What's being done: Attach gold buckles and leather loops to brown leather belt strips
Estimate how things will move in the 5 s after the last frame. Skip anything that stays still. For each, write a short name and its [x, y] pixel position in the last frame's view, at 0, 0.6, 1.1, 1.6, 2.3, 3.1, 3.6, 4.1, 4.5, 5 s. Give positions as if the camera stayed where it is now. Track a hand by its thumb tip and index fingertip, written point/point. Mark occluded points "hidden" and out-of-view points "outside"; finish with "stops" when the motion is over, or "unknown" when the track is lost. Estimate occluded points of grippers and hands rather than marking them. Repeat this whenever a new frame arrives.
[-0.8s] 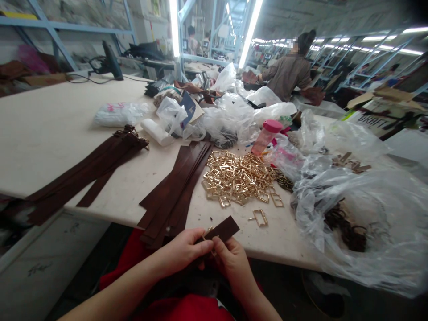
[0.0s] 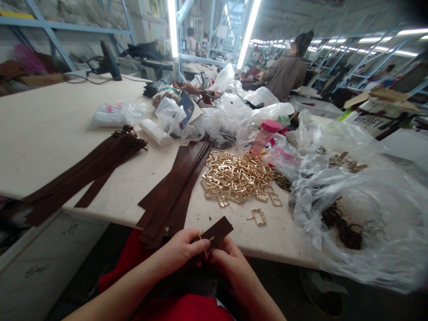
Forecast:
brown leather belt strip: [216, 234] [218, 237] [219, 237] [222, 240] [222, 238] [220, 231] [220, 230] [219, 229] [219, 228] [213, 234]
gold buckle: [204, 246] [207, 247] [208, 245] [211, 249] [212, 246] [212, 235] [212, 233] [211, 231] [210, 229] [207, 236]
small brown leather loop: hidden hidden hidden hidden hidden hidden hidden [344, 204] [229, 221] [221, 230]
left hand: [214, 242]/[210, 250] [214, 242]/[213, 253] [215, 242]/[215, 258] [215, 244]/[213, 262] [218, 256]/[215, 263] [220, 241]/[211, 236] unknown
right hand: [209, 250]/[206, 235] [212, 246]/[211, 236] [213, 244]/[212, 238] [217, 251]/[216, 240] [219, 240]/[218, 234] [221, 238]/[218, 234] [336, 213]/[329, 209] [340, 211]/[336, 212] [235, 228]/[230, 215] [225, 231]/[220, 221]

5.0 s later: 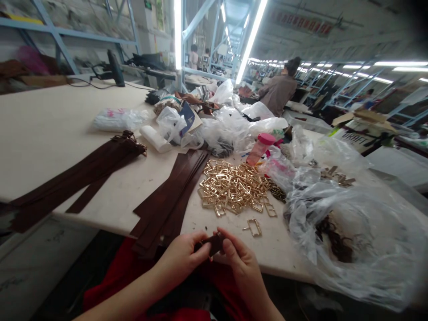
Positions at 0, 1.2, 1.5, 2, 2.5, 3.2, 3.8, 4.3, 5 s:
brown leather belt strip: [210, 245] [205, 265] [205, 264] [201, 271] [204, 264] [194, 284] [195, 281] [193, 286] [163, 245]
gold buckle: [203, 247] [211, 259] [222, 259] [226, 259] [221, 246] [235, 246] [234, 248] [230, 256] [213, 228]
small brown leather loop: [217, 241] [213, 266] [216, 268] [215, 266] [214, 254] [218, 256] [218, 259] [216, 264] [206, 230]
left hand: [213, 245]/[211, 255] [205, 255]/[210, 241] [209, 270]/[209, 264] [203, 285]/[207, 273] [211, 260]/[206, 258] [212, 266]/[211, 268] [212, 266]/[213, 267] [216, 267]/[212, 274] [156, 246]/[164, 243]
right hand: [222, 242]/[217, 231] [210, 258]/[200, 259] [216, 260]/[214, 270] [213, 269]/[222, 266] [220, 259]/[215, 245] [219, 248]/[218, 245] [220, 249]/[218, 246] [219, 255]/[214, 254] [219, 229]/[213, 217]

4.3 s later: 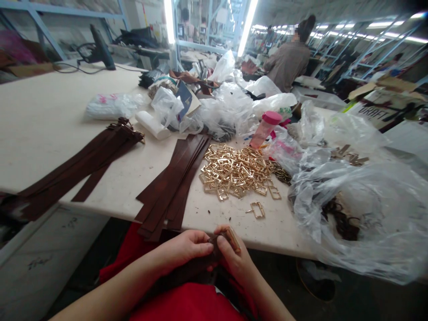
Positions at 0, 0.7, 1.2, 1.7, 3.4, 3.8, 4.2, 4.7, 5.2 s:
brown leather belt strip: [195, 266] [142, 234] [38, 162] [83, 163] stops
gold buckle: [231, 238] [214, 212] [115, 122] [122, 120] hidden hidden hidden hidden hidden
small brown leather loop: [219, 244] [207, 214] hidden hidden hidden hidden hidden hidden hidden
brown leather belt strip: hidden hidden hidden [183, 164] hidden [234, 234] [219, 223] [215, 228] [212, 231]
small brown leather loop: hidden hidden hidden hidden [343, 208] [319, 213] [240, 211] [227, 211] [223, 217]
left hand: [218, 248]/[215, 254] [157, 229]/[165, 227] [118, 163]/[122, 154] [184, 163]/[180, 161] unknown
right hand: [222, 237]/[217, 236] [221, 212]/[214, 201] unknown

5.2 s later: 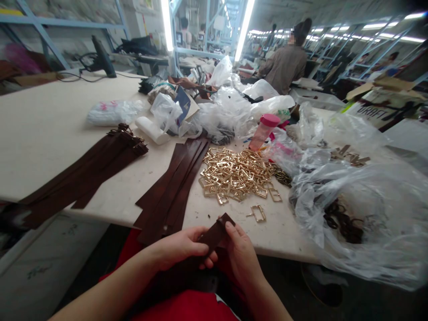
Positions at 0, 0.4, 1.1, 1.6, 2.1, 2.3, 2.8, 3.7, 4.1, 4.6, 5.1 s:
brown leather belt strip: [211, 237] [216, 232] [214, 241] [211, 223] [207, 222] [207, 224] [208, 226] [208, 238] [207, 239] [213, 229] [219, 226]
small brown leather loop: [223, 222] [212, 236] hidden hidden hidden hidden hidden hidden hidden hidden hidden
gold buckle: [258, 213] [258, 213] [257, 212] [225, 228] [219, 234] [220, 236] [222, 233] [221, 235] [216, 230] [208, 236] [208, 239]
left hand: [213, 253]/[218, 243] [213, 234]/[214, 227] [219, 240]/[215, 248] [215, 228]/[217, 228] [212, 228]/[212, 228] [213, 231]/[214, 230] [213, 232]/[213, 233] [214, 245]/[216, 253] [214, 246]/[218, 253] [214, 236]/[215, 244] [216, 243]/[215, 244]
right hand: [227, 221]/[221, 221] [213, 236]/[225, 216] [256, 211]/[261, 210] [224, 223]/[221, 229] [212, 259]/[213, 251] [210, 248]/[211, 240] [220, 232]/[219, 221] [217, 233]/[212, 222] [219, 233]/[215, 219] [213, 235]/[208, 227] [212, 234]/[209, 229]

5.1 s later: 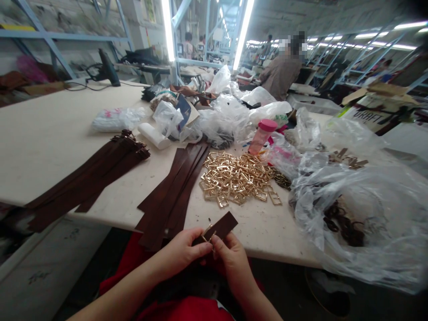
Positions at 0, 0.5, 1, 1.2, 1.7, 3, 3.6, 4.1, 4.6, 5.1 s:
brown leather belt strip: [219, 228] [216, 230] [216, 233] [214, 236] [217, 236] stops
small brown leather loop: hidden hidden hidden hidden hidden hidden hidden [333, 218] [333, 212] [227, 233]
left hand: [216, 245]/[215, 247] [212, 238]/[209, 249] [213, 245]/[207, 246] [215, 246]/[206, 247] [215, 252]/[209, 252] [217, 243]/[208, 249] [222, 244]/[218, 243] unknown
right hand: [212, 237]/[209, 232] [211, 243]/[209, 233] [221, 236]/[214, 234] [220, 245]/[212, 237] [214, 238]/[213, 236] [220, 245]/[215, 237] [251, 240]/[246, 231] [335, 223]/[334, 222] [336, 212]/[326, 213] [229, 234]/[226, 227]

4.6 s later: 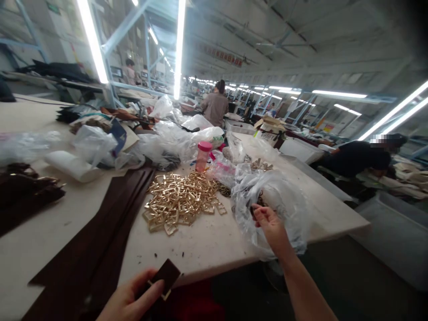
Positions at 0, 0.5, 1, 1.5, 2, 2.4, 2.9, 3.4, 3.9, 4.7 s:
brown leather belt strip: [156, 278] [156, 279] [157, 278] [158, 298] [148, 307] [154, 293] [152, 294] [150, 299] [147, 320] [132, 314]
small brown leather loop: hidden hidden hidden hidden hidden hidden hidden [152, 297] [155, 290] [143, 293]
gold buckle: [151, 289] [152, 289] [151, 286] [157, 292] [169, 283] [174, 283] [168, 274] [181, 267] [174, 273] [161, 276]
small brown leather loop: [253, 212] [166, 268] [162, 274] [167, 294] [159, 300] [165, 288] [160, 282] [165, 283] [165, 284] [150, 287]
right hand: [254, 212]/[251, 214] [165, 269]/[167, 261] [163, 274]/[157, 279] [155, 290]/[145, 297] [157, 299]/[162, 298] [159, 298]/[169, 293] [162, 291]/[162, 274] [167, 273]/[162, 271] [165, 280]/[161, 277] [169, 269]/[157, 273]

